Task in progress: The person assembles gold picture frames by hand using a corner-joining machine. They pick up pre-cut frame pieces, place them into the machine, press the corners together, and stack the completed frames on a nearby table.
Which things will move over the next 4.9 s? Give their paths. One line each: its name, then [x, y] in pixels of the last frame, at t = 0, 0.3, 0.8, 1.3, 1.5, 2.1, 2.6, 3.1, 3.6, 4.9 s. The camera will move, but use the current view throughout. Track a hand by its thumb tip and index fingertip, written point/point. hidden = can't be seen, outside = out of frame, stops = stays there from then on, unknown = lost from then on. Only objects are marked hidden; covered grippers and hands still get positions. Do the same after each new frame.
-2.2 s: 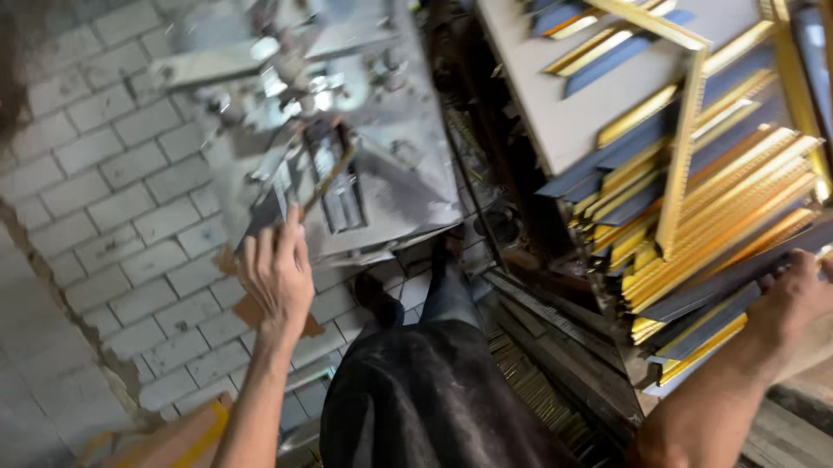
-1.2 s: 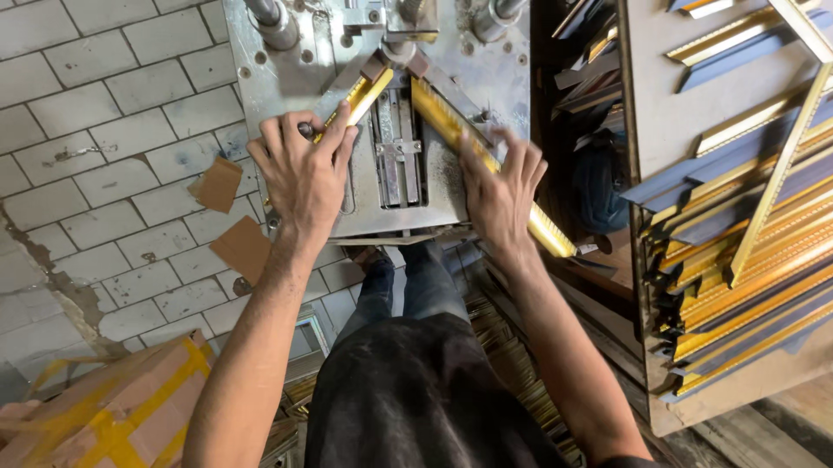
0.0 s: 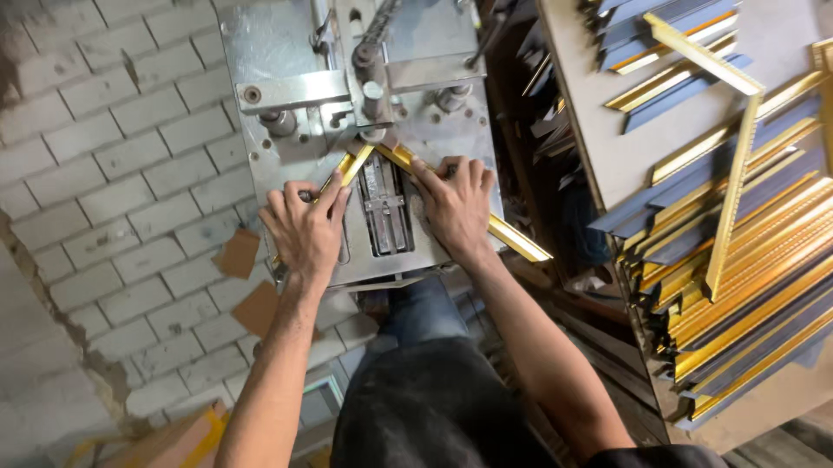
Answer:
gold picture frame: hidden [399, 225] [370, 295] [302, 242] [295, 252] [378, 250] [378, 261] [373, 259] [335, 272] [379, 259]
short gold frame strip: [346, 172] [346, 244] hidden hidden hidden hidden hidden hidden hidden hidden
long gold frame strip: [462, 205] [424, 231] hidden hidden hidden hidden hidden hidden hidden hidden
L-shaped gold half frame: [745, 143] [745, 143] [712, 151] [619, 285] [452, 202] hidden hidden hidden hidden hidden
left hand: [346, 193]/[337, 174] [348, 271]/[332, 253] [342, 312]/[323, 288] [290, 287]/[267, 260] [313, 242]/[314, 215] [352, 194]/[343, 170] [356, 192]/[345, 173] [358, 190]/[343, 167] [284, 383]/[293, 383] [359, 189]/[346, 171]
right hand: [416, 181]/[413, 159] [476, 261]/[491, 221] [675, 95]/[716, 55] [703, 144]/[715, 104] [471, 234]/[460, 204] [427, 179]/[430, 160] [418, 179]/[434, 174] [419, 167]/[439, 160] [353, 225]/[354, 184] [431, 184]/[432, 162]

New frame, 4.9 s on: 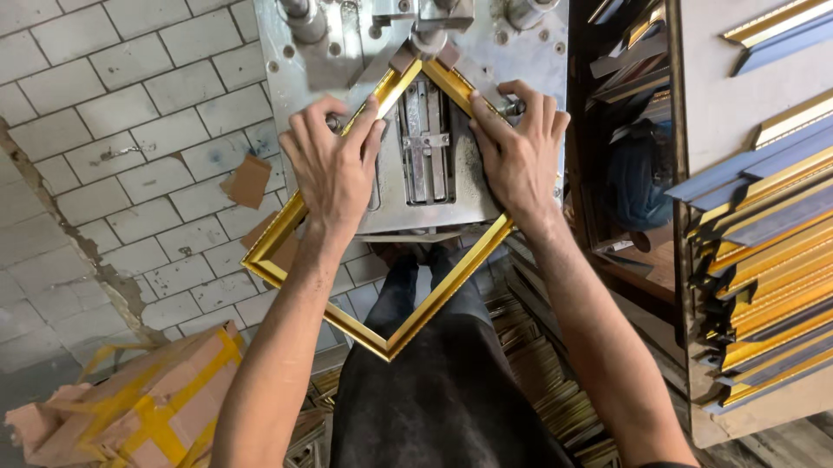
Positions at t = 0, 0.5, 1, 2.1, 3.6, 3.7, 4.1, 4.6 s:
gold picture frame: [404, 208] [403, 209] [399, 214] [670, 129] hidden hidden hidden hidden
short gold frame strip: hidden hidden hidden hidden [344, 139] [343, 129] [369, 87] [372, 85]
long gold frame strip: hidden hidden hidden hidden [623, 214] [536, 196] [495, 131] [498, 134]
left hand: [387, 124]/[374, 100] [385, 125]/[370, 103] [385, 122]/[372, 103] [441, 181]/[408, 147] [334, 182]/[323, 160] [341, 161]/[330, 138] [366, 122]/[354, 99] [371, 118]/[357, 93]
right hand: [472, 125]/[476, 98] [472, 123]/[471, 97] [471, 122]/[483, 113] [646, 249]/[645, 239] [599, 192]/[588, 177] [512, 192]/[511, 175] [474, 133]/[473, 104] [455, 113]/[464, 90]

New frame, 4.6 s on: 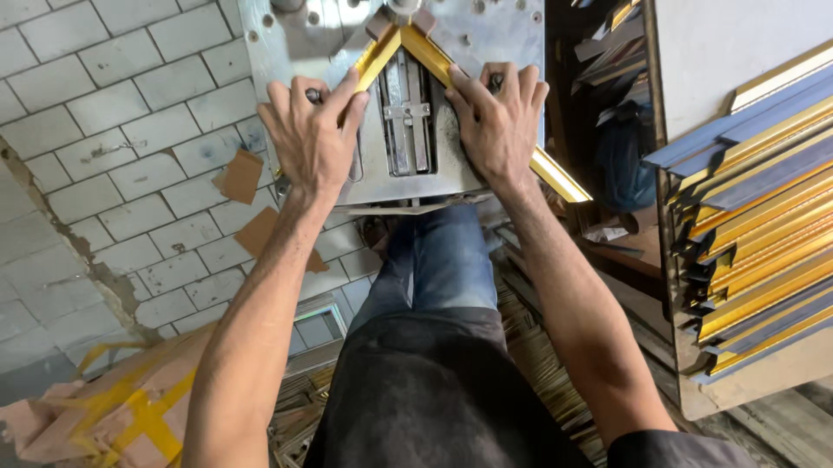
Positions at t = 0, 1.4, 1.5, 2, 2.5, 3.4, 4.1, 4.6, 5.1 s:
short gold frame strip: [367, 65] [374, 112] [374, 112] [374, 112] [374, 112] [374, 112] [374, 112] [374, 112] [347, 125]
long gold frame strip: [492, 112] [474, 136] [474, 136] [474, 136] [474, 136] [474, 136] [474, 136] [474, 136] [455, 124]
short gold frame strip: hidden hidden outside outside [292, 160] [372, 57] [371, 65] [377, 72] [359, 76]
long gold frame strip: hidden [766, 269] [743, 289] [775, 313] [651, 215] [503, 172] [494, 108] [499, 120] [507, 114]
left hand: [367, 99]/[352, 74] [635, 53]/[644, 22] [701, 6]/outside outside [295, 196]/[281, 163] [376, 87]/[358, 72] [373, 99]/[361, 74] [376, 105]/[364, 82] [420, 126]/[415, 75]
right hand: [449, 93]/[457, 70] [787, 225]/outside [791, 243]/[820, 254] outside [632, 232]/[617, 196] [483, 174]/[472, 149] [459, 97]/[464, 75] [463, 99]/[463, 79] [467, 86]/[472, 62]

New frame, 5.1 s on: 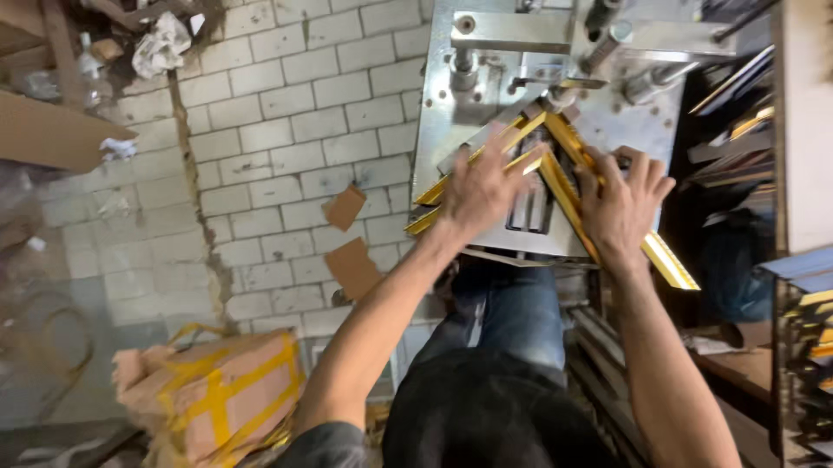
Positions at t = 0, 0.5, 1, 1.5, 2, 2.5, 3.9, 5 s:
short gold frame strip: [488, 149] [479, 191] hidden hidden hidden hidden hidden hidden
long gold frame strip: [618, 202] [606, 230] hidden hidden hidden hidden hidden hidden
left hand: [531, 197]/[538, 156] [437, 264]/[429, 252] [438, 211]/[447, 182] [494, 168]/[490, 144] [493, 175]/[492, 154] [490, 185]/[478, 157] [516, 173]/[505, 155] [492, 174]/[491, 153]
right hand: [582, 171]/[591, 152] [527, 200]/[513, 177] [584, 192]/[592, 169] [574, 179]/[580, 156] [574, 183]/[583, 169] [579, 175]/[587, 161] [592, 207]/[582, 180] [575, 183]/[582, 165]

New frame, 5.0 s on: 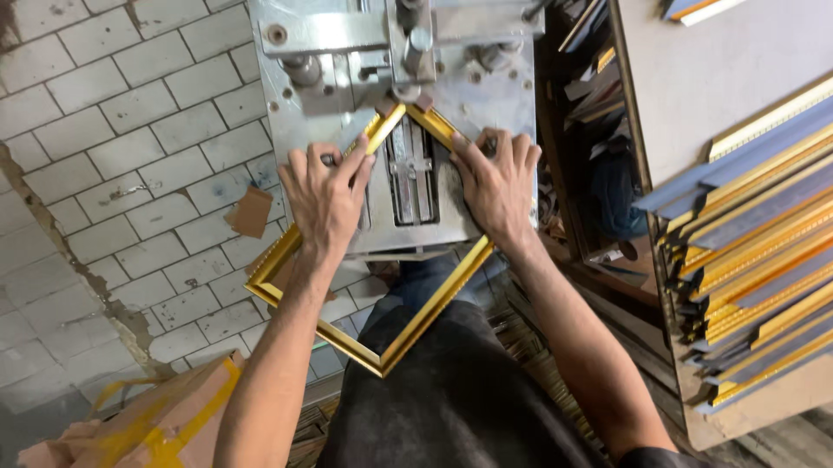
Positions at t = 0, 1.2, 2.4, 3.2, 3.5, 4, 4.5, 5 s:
gold picture frame: [391, 238] [770, 148] outside hidden hidden hidden hidden hidden
left hand: [370, 162]/[363, 142] [505, 136]/[477, 103] outside outside outside [786, 81]/[794, 66] outside outside
right hand: [452, 158]/[455, 138] [689, 257]/[711, 246] outside outside outside outside outside outside

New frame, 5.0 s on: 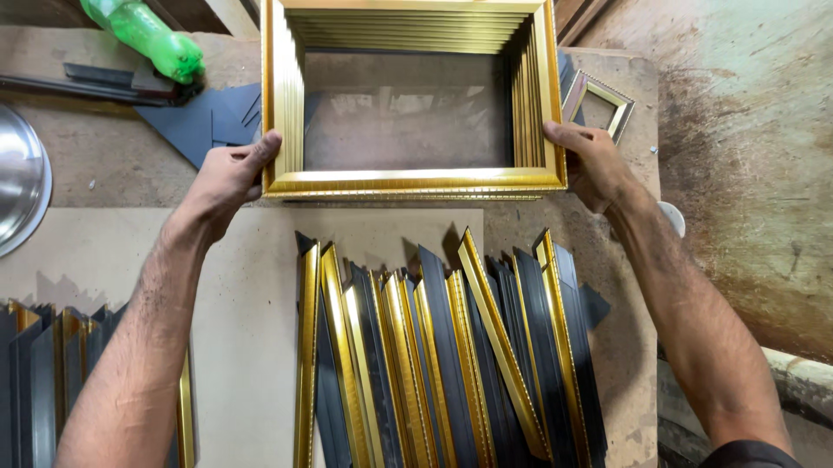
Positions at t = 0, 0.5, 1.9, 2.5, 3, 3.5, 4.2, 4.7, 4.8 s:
stack of gold picture frames: [411, 94] [407, 148] [407, 148] [407, 148] [407, 148] hidden hidden hidden hidden
pile of long gold frame strips: [445, 358] [445, 358] [454, 322] [448, 315] stops
short gold frame strip: hidden hidden [156, 371] [154, 339] outside outside outside outside outside
long gold frame strip: hidden hidden [524, 289] [513, 219] [412, 388] outside outside outside outside
left hand: [273, 138]/[284, 168] [230, 212]/[215, 191] [422, 377]/[369, 342] [166, 358]/[160, 357] outside outside outside outside outside
right hand: [552, 128]/[537, 137] [640, 177]/[639, 158] [525, 288]/[532, 271] [493, 239]/[503, 221] [512, 310]/[512, 292] outside outside outside outside

